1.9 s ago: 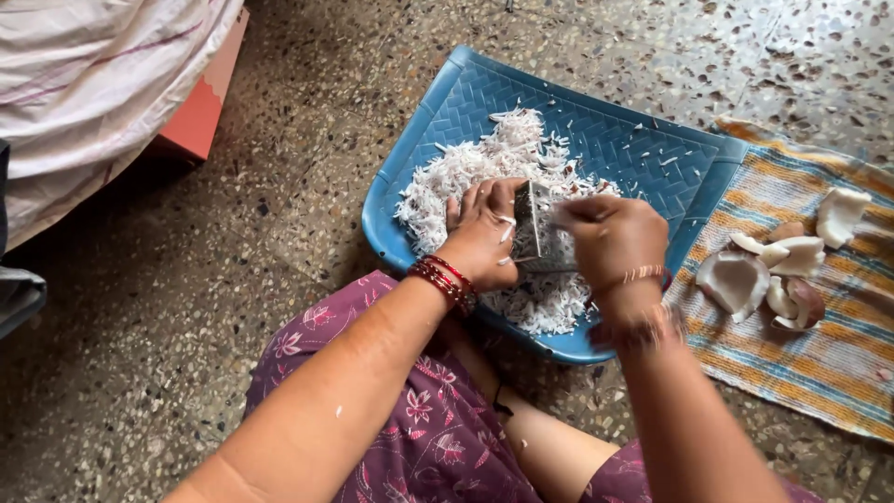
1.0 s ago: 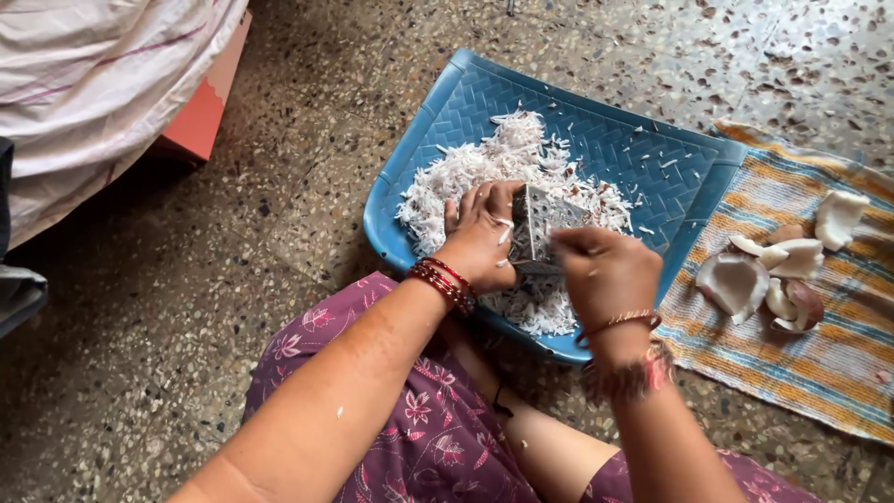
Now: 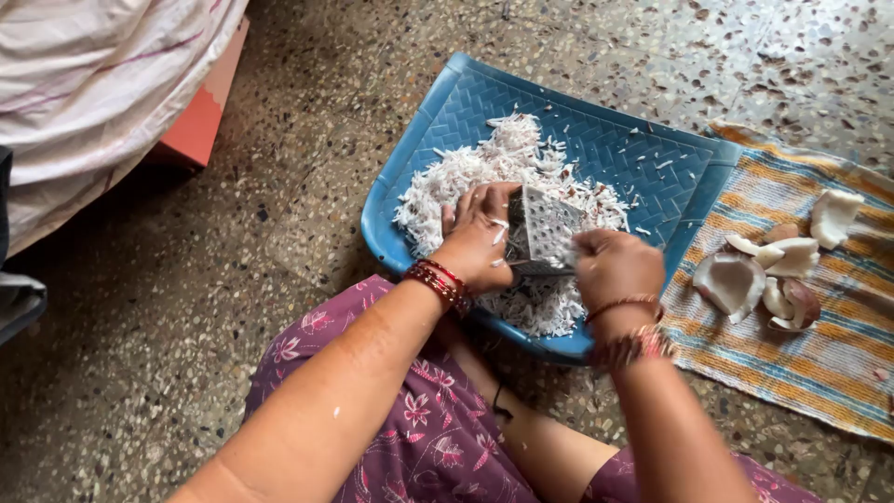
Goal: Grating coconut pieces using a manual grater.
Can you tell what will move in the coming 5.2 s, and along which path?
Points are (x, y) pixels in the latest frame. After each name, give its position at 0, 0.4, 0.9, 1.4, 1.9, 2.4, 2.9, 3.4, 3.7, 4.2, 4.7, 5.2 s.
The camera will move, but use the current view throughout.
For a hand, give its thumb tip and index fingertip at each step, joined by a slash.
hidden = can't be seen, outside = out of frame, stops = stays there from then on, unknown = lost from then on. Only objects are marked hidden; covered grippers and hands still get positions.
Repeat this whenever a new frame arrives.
small coconut sliver: (570, 249) (575, 248) (577, 244) hidden hidden hidden hidden hidden (609, 267) hidden hidden hidden
white coconut chunk: (834, 218) (834, 218) (834, 218) (834, 218) (834, 218) (834, 218) (834, 218) (834, 218) (834, 218) (834, 218) (846, 207) (861, 217)
left hand: (507, 259)/(518, 185) (507, 261)/(521, 185) (509, 264)/(522, 187) (512, 264)/(526, 189) (513, 262)/(529, 188) (515, 265)/(529, 188) (515, 263)/(527, 188) (515, 263)/(529, 188) (516, 261)/(528, 181) (520, 260)/(534, 178) stops
right hand: (575, 240)/(572, 236) (576, 239)/(573, 235) (581, 239)/(583, 233) (572, 227)/(573, 221) (570, 228)/(574, 221) (569, 222)/(576, 216) (573, 225)/(578, 218) (573, 224)/(580, 220) (614, 277)/(610, 258) (875, 322)/(864, 321) (802, 229)/(818, 217) (847, 257)/(839, 251)

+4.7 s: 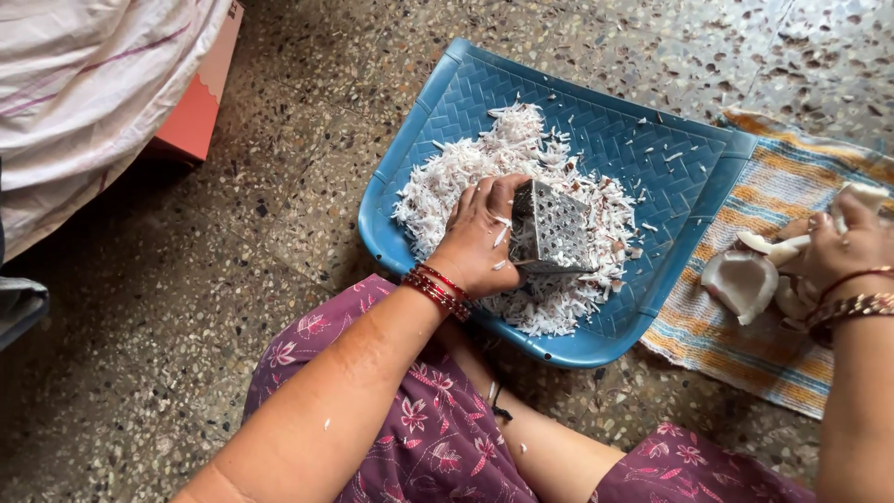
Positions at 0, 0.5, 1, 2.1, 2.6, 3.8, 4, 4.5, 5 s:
white coconut chunk: (858, 203) (877, 210) hidden hidden hidden hidden hidden hidden hidden
right hand: (815, 220)/(832, 207) (864, 249)/(855, 242) (675, 257)/(680, 227) (573, 249)/(568, 234) (587, 233)/(589, 229) (585, 208)/(598, 217) (561, 198)/(566, 201) (552, 210)/(557, 208) (580, 225)/(583, 223)

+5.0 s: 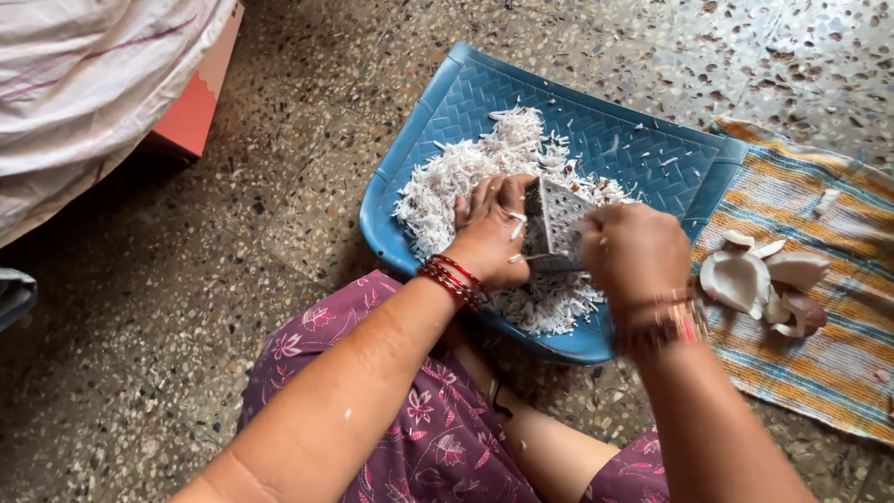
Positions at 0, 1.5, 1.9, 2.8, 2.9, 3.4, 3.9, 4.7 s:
right hand: (585, 221)/(587, 219) (579, 227)/(573, 217) (578, 207)/(571, 199) (568, 199)/(570, 196) (584, 212)/(586, 211) (570, 212)/(564, 212) (586, 222)/(576, 221) (586, 229)/(588, 225)

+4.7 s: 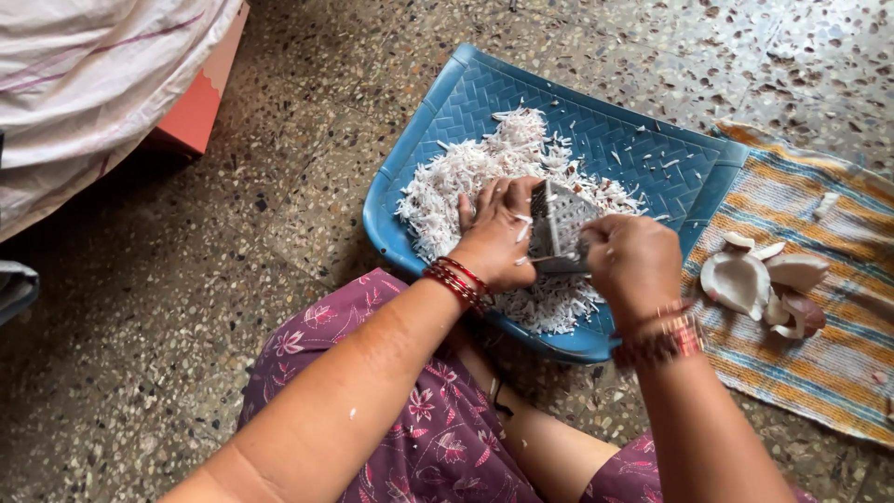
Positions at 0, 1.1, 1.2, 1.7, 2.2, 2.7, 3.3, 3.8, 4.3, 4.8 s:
white coconut chunk: hidden hidden hidden hidden hidden (621, 252) (590, 244) (602, 252) (596, 251) (573, 249)
right hand: (588, 230)/(589, 227) (584, 243)/(583, 239) (592, 243)/(596, 244) (594, 244)/(600, 245) (592, 254)/(595, 253) (633, 257)/(631, 232) (589, 242)/(596, 236) (597, 246)/(607, 238) (601, 247)/(606, 243) (588, 249)/(579, 245)

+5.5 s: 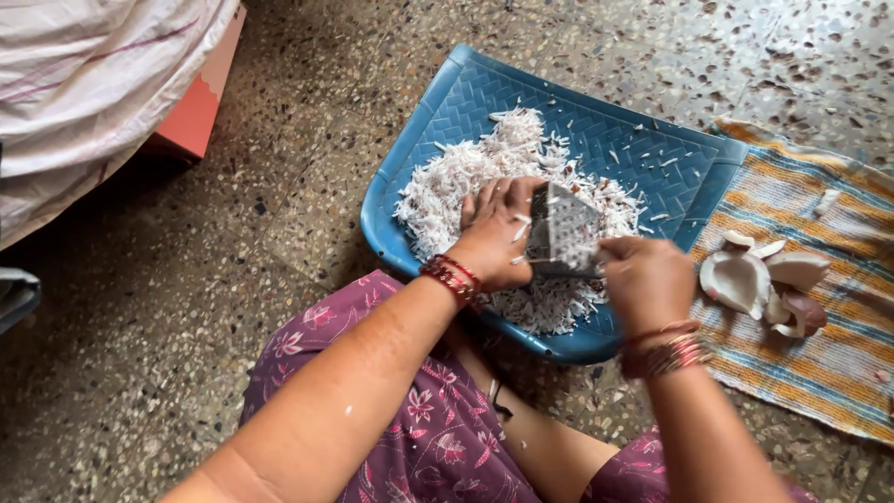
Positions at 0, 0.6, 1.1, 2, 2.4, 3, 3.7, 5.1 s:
right hand: (598, 250)/(603, 245) (591, 236)/(599, 234) (569, 227)/(572, 218) (581, 214)/(576, 207) (607, 221)/(597, 213) (604, 219)/(602, 218) (580, 226)/(583, 219) (608, 261)/(610, 259)

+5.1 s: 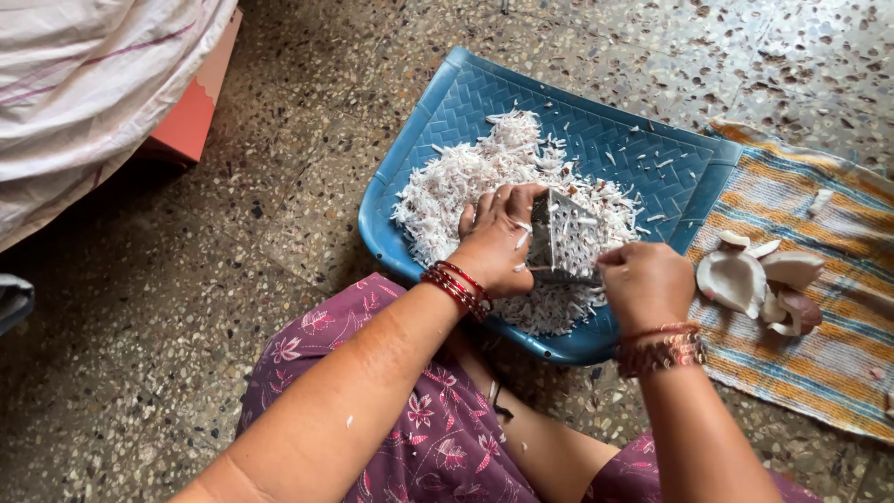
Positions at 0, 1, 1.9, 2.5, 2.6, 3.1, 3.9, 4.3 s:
metal box grater: (563, 236) (563, 237) (524, 214) (505, 200) (503, 198) stops
left hand: (522, 267)/(541, 191) (523, 268)/(544, 191) (505, 251)/(500, 159) (486, 231)/(483, 149) (484, 232)/(483, 143) (486, 231)/(474, 137) (483, 226)/(475, 145) (506, 227)/(479, 143)
right hand: (602, 263)/(604, 261) (594, 263)/(596, 259) (647, 296)/(636, 285) (625, 287)/(620, 295) (612, 286)/(610, 279) (576, 283)/(579, 273) (581, 272)/(571, 263) (642, 251)/(638, 257)

